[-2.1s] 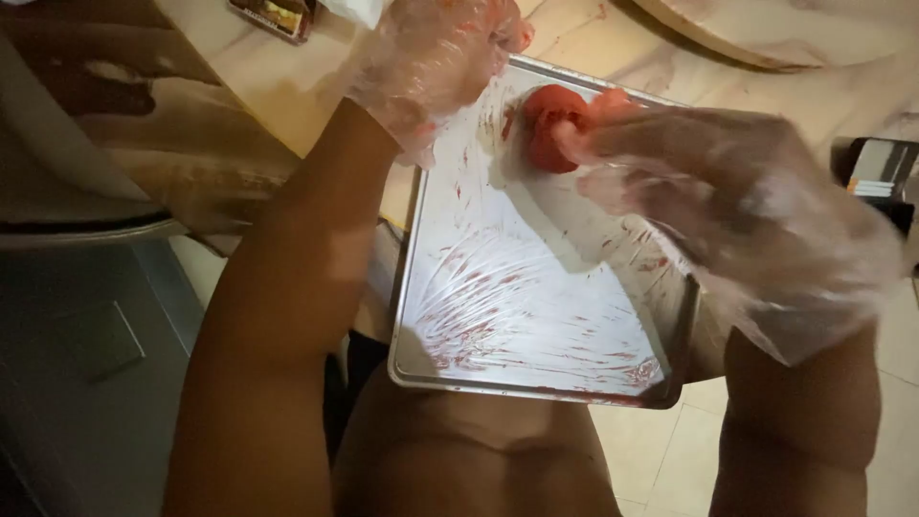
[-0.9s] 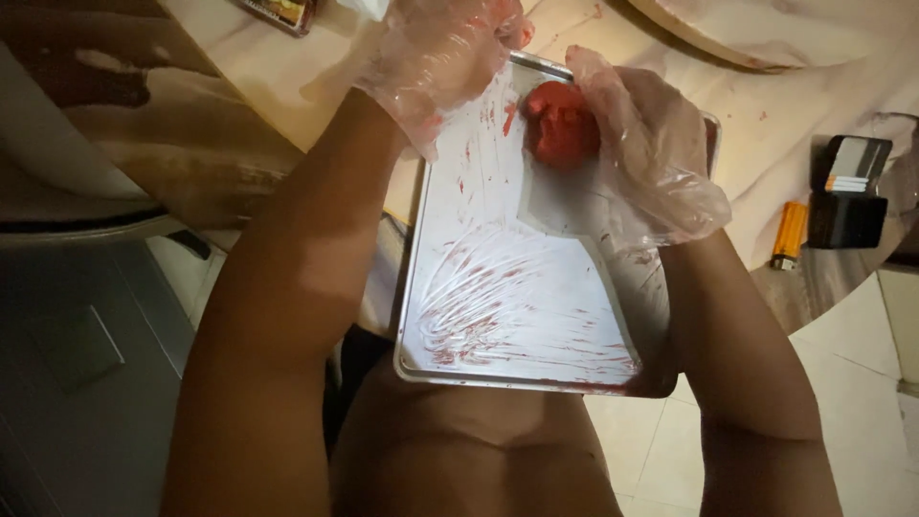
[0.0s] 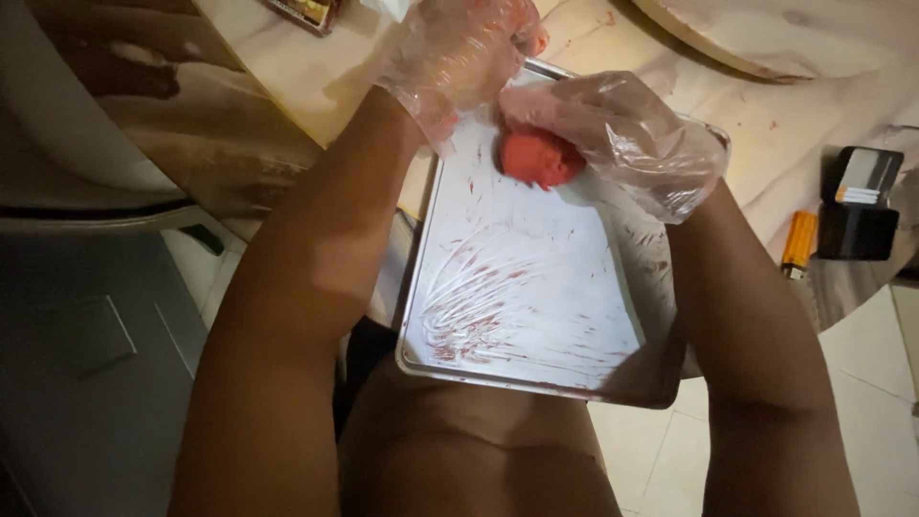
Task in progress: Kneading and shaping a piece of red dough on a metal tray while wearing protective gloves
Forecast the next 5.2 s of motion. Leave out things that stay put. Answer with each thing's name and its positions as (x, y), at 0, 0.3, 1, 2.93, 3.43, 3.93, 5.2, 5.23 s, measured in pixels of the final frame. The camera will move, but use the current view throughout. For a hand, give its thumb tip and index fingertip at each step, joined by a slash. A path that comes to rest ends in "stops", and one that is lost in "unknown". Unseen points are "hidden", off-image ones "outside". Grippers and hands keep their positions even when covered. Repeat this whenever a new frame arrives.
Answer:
red dough ball: (540, 152) (560, 141) hidden (622, 201) (622, 201) (630, 205) (718, 148) (677, 134)
left hand: (530, 32)/(527, 46) (523, 45)/(539, 41) (536, 50)/(550, 56) (461, 102)/(511, 10) (496, 48)/(484, 32) (437, 121)/(487, 19) (513, 58)/(531, 64) (510, 60)/(528, 68)
right hand: (526, 135)/(498, 116) (569, 106)/(574, 106) (486, 138)/(547, 165) (560, 91)/(590, 128) (613, 119)/(620, 148) (636, 221)/(573, 171) (689, 105)/(702, 142) (654, 117)/(657, 136)

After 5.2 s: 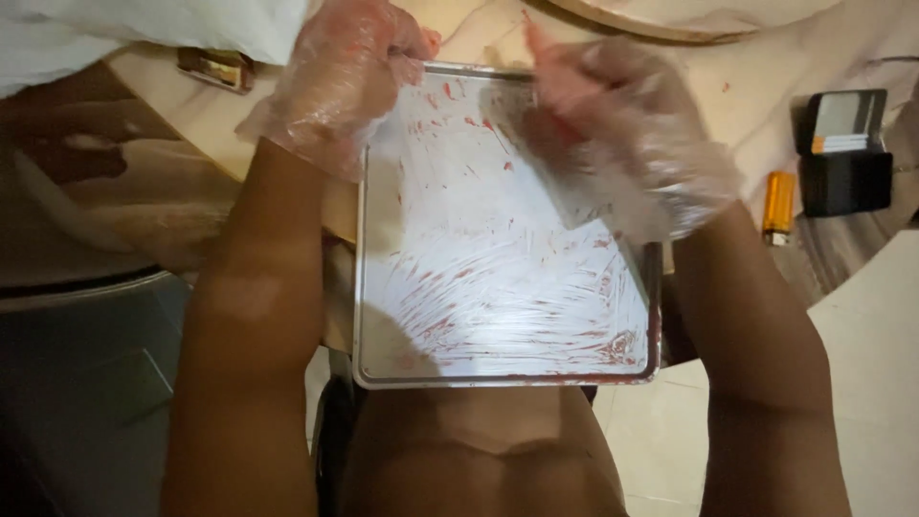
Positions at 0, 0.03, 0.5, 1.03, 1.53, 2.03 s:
red dough ball: (569, 115) (536, 109) (581, 98) (582, 38) (530, 81) (536, 123)
left hand: (409, 65)/(429, 66) (407, 68)/(428, 71) (451, 34)/(454, 26) (520, 9)/(534, 42) outside/(522, 48) (482, 73)/outside
right hand: (537, 78)/(564, 111) (516, 96)/(530, 113) (637, 42)/(621, 91) (570, 107)/(506, 16) (633, 39)/(616, 68) (542, 46)/outside

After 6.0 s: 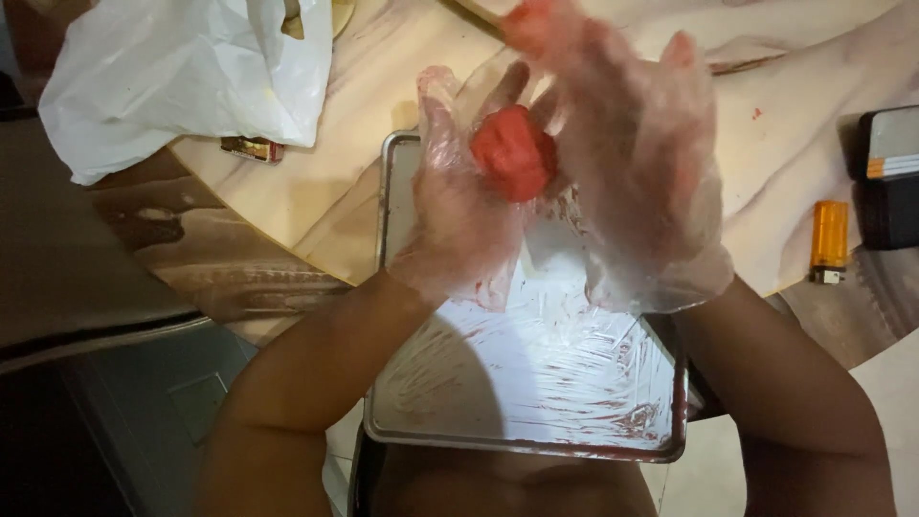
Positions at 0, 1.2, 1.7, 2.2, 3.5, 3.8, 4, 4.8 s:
red dough ball: (513, 152) (489, 165) (583, 121) (571, 170) hidden (558, 214) (560, 200) (581, 203)
left hand: (428, 98)/(526, 63) (391, 82)/(402, 1) (426, 81)/(436, 96) (486, 54)/(519, 39) (477, 117)/(487, 137) (496, 106)/(498, 118) (493, 128)/(489, 143) (738, 341)/(639, 233)
right hand: (649, 35)/(524, 19) (550, 93)/(429, 123) (592, 76)/(538, 95) (580, 91)/(587, 170) (504, 226)/(500, 157) (652, 218)/(628, 120) (514, 243)/(515, 153) (832, 56)/outside

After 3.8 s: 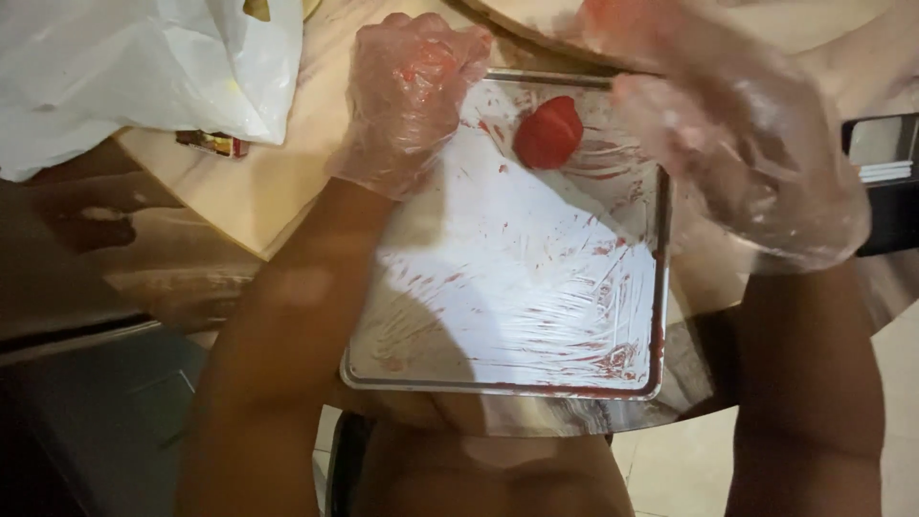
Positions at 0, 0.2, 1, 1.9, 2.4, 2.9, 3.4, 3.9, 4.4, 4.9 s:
rectangular metal tray: (514, 233) (506, 245) (513, 262) stops
left hand: (470, 63)/(472, 74) (467, 85)/(463, 101) (730, 208)/(623, 150) (691, 242)/(637, 248) (742, 281)/(690, 296) (753, 289)/(686, 280) (784, 240)/(711, 198) (660, 247)/(726, 242) (682, 253)/(680, 278) outside
right hand: (637, 128)/(614, 29) (494, 192)/(496, 92) outside outside outside outside outside outside outside (635, 71)/outside

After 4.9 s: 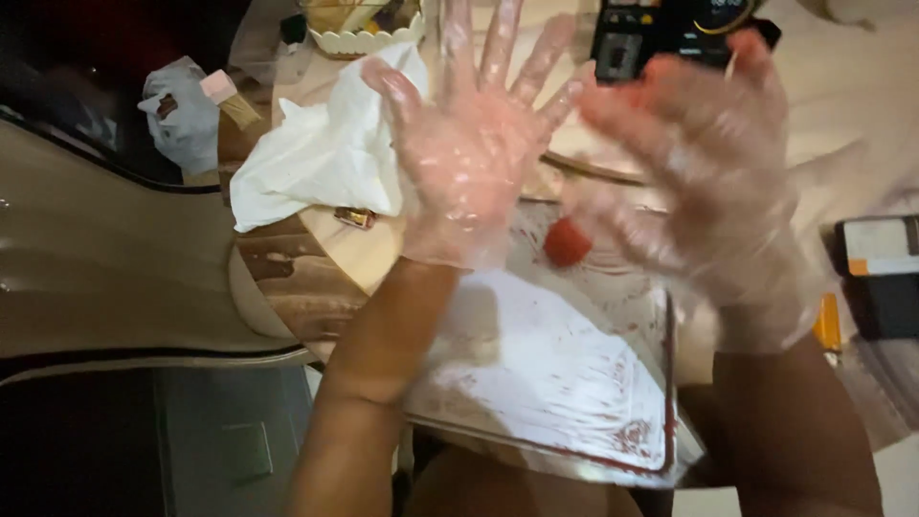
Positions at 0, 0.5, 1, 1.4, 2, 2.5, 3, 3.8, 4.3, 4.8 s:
left hand: (365, 75)/outside (378, 83)/(440, 16) (418, 79)/(446, 14) (537, 81)/(443, 16) (546, 87)/(464, 9) (378, 84)/(440, 27) (350, 73)/outside (315, 71)/outside (349, 85)/(516, 7) (560, 112)/(524, 33)
right hand: (560, 179)/(586, 101) (542, 188)/(523, 204) (497, 275)/(525, 297) (514, 224)/(521, 239) (484, 260)/(495, 278) (478, 259)/(500, 230) (456, 286)/(504, 264) (457, 248)/(460, 269) (497, 246)/(495, 251) (484, 316)/(501, 261)

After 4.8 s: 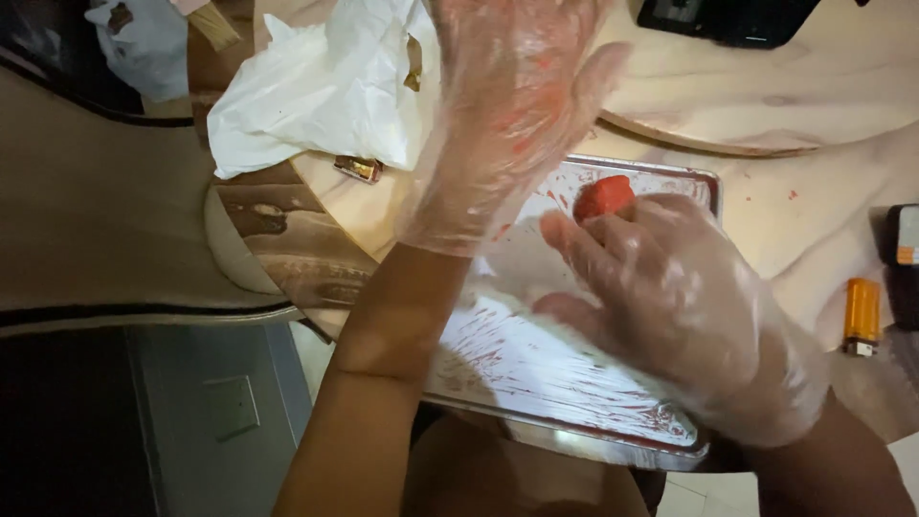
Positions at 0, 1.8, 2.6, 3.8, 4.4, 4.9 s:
red dough ball: (605, 201) (609, 191) (616, 203) (616, 188) stops
left hand: (642, 54)/outside (624, 205)/(597, 183) (590, 263)/(607, 190) (603, 224)/(608, 167) (617, 240)/(613, 164) (591, 214)/(620, 164)
right hand: (530, 299)/(562, 239) (633, 189)/(622, 201) (675, 209)/(664, 145) (598, 211)/(610, 163) (582, 219)/(614, 190) (604, 213)/(590, 200)

